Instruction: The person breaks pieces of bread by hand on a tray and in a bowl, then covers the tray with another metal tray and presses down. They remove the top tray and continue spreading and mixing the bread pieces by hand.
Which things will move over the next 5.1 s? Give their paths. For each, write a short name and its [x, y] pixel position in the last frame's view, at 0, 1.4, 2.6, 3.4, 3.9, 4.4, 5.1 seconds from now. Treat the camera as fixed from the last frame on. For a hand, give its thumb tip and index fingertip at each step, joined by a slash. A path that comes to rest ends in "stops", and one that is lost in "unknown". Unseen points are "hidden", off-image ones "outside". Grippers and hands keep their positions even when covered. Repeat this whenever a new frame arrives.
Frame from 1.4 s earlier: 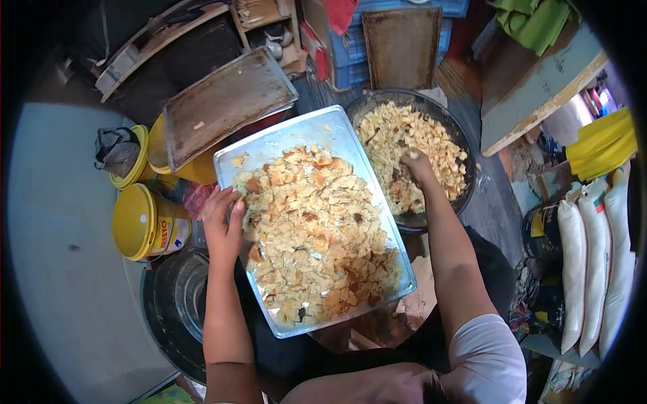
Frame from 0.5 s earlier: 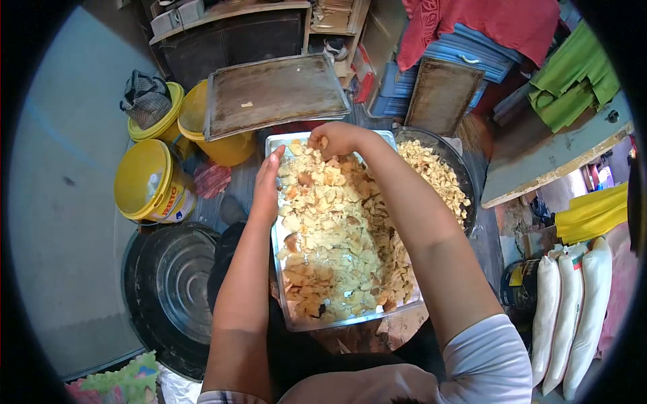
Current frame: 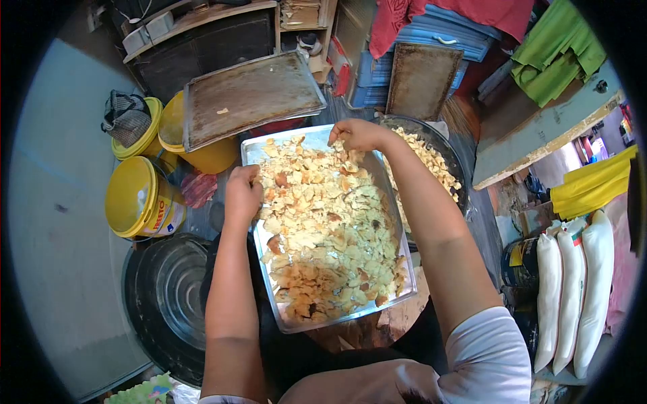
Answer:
handful of bread pieces: hidden hidden hidden hidden hidden [379, 213] [414, 148]
left hand: [255, 181]/[256, 165] [266, 178]/[262, 165] [294, 188]/[289, 177] [265, 164]/[259, 153] [271, 172]/[261, 154] [278, 169]/[262, 152] [263, 164]/[260, 152]
right hand: [345, 147]/[333, 139] [397, 248]/[400, 242] [337, 162]/[339, 156] [293, 140]/[295, 124] [323, 140]/[321, 125] [376, 210]/[396, 203] [405, 151]/[406, 142]

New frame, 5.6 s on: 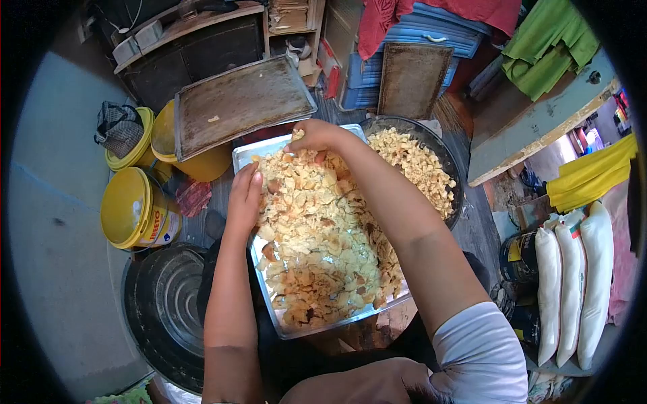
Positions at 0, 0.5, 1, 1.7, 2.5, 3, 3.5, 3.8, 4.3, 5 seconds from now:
handful of bread pieces: [297, 135] [308, 126] [346, 134] [332, 132] [338, 132] [337, 139] hidden hidden hidden hidden
left hand: [258, 172]/[256, 163] [303, 159]/[290, 139] [264, 147]/[265, 136] [287, 143]/[283, 136] [322, 143]/[327, 135] [318, 138]/[317, 128] [247, 204]/[236, 184] [289, 227]/[277, 198] unknown
right hand: [283, 150]/[293, 139] [294, 139]/[305, 128] [338, 144]/[335, 136] [331, 135]/[327, 126] [345, 135]/[345, 131] [349, 133]/[347, 126] [343, 156]/[344, 134] [299, 197]/[293, 169] [335, 265]/[332, 236] [358, 315]/[350, 281]

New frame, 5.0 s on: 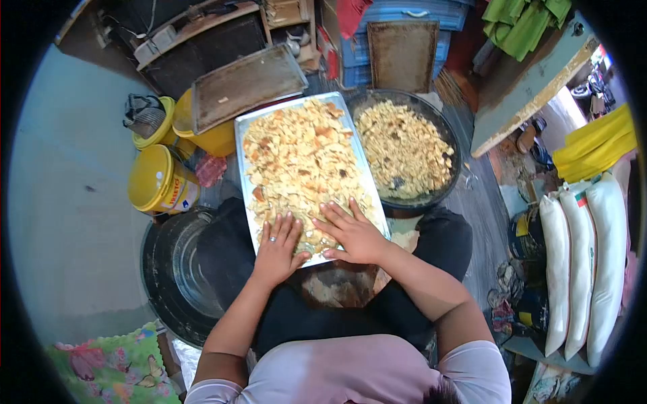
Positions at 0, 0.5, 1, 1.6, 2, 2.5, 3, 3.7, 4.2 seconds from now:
tarnished metal baking tray: [249, 86] [249, 86] [249, 86] [249, 86] [247, 85] [239, 71] [179, 81] [281, 160] [306, 180]
left hand: [310, 252]/[297, 218] [312, 255]/[302, 225] [303, 244]/[293, 216] [195, 129]/[203, 135] [198, 119]/[203, 119] [182, 99]/[190, 98] [143, 120]/[145, 116] [173, 213]/[205, 199] [253, 220]/[252, 218]
right hand: [325, 249]/[318, 215] [319, 246]/[313, 214] [313, 242]/[305, 216] [315, 183]/[305, 170] [278, 232]/[276, 218] [231, 212]/[229, 202] [234, 165]/[244, 169] [367, 148]/[354, 145] [360, 155]/[368, 145]

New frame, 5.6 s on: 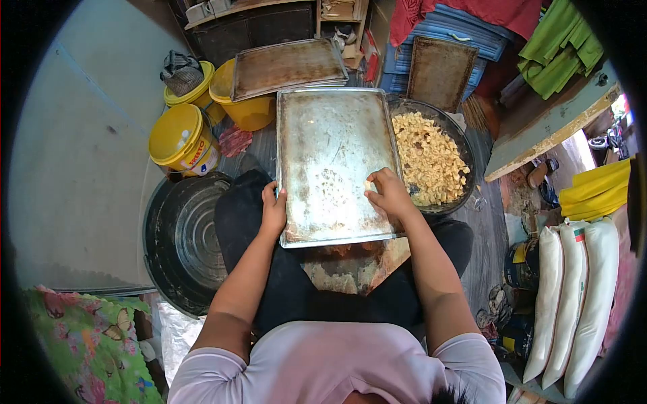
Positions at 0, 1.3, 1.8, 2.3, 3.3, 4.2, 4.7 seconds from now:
left hand: [283, 188]/[277, 181] [282, 187]/[275, 181] [371, 188]/[365, 180] [377, 182]/[371, 171] [358, 178]/[352, 172] [332, 161]/[322, 142] [332, 161]/[320, 142]
right hand: [367, 192]/[371, 178] [371, 177]/[371, 172] [398, 170]/[400, 167] [399, 178]/[402, 171] [394, 178]/[395, 172] [343, 196]/[346, 168] unknown

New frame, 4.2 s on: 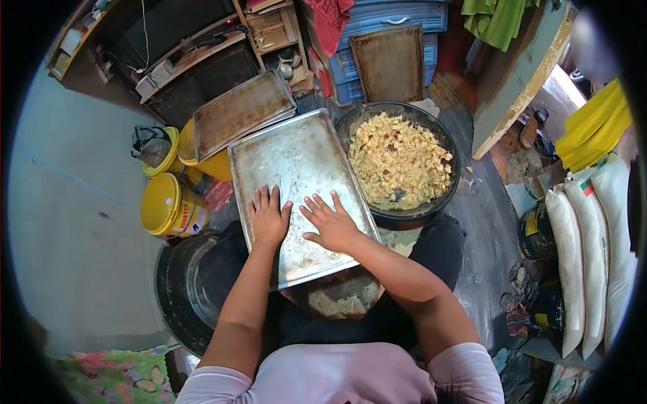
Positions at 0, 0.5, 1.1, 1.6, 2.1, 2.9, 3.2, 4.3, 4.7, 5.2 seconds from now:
handful of bread pieces: hidden hidden hidden hidden hidden hidden [381, 178] [387, 139] [297, 146] [276, 179]
left hand: [288, 201]/[275, 185] [289, 201]/[274, 185] [289, 201]/[275, 185] [292, 164]/[284, 153] [323, 138]/[318, 127] [324, 136]/[318, 127] [323, 139]/[318, 128] [322, 138]/[317, 126] [267, 135]/[283, 134] [252, 159]/[263, 155]

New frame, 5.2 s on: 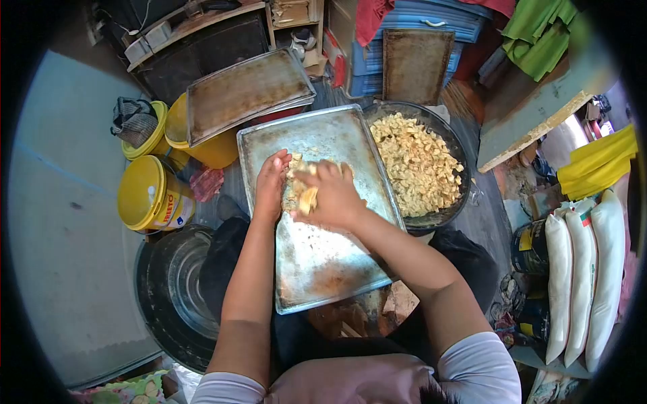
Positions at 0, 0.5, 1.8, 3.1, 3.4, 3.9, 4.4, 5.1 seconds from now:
handful of bread pieces: [302, 182] [323, 209] stops
handful of bread pieces: hidden hidden hidden [385, 193] [405, 178] [402, 106] [288, 144] [300, 146]
left hand: [275, 154]/[284, 148] [310, 185]/[308, 169] [310, 181]/[308, 173] [313, 180]/[313, 170] [315, 179]/[315, 167] [287, 164]/[287, 155] [255, 154]/[260, 142] [282, 159]/[281, 151]
right hand: [296, 214]/[300, 172] [336, 273]/[317, 252] [379, 153]/[394, 149] [385, 198]/[385, 186] [397, 177]/[409, 177] [392, 118]/[393, 107] [293, 164]/[295, 128] [314, 145]/[305, 129]

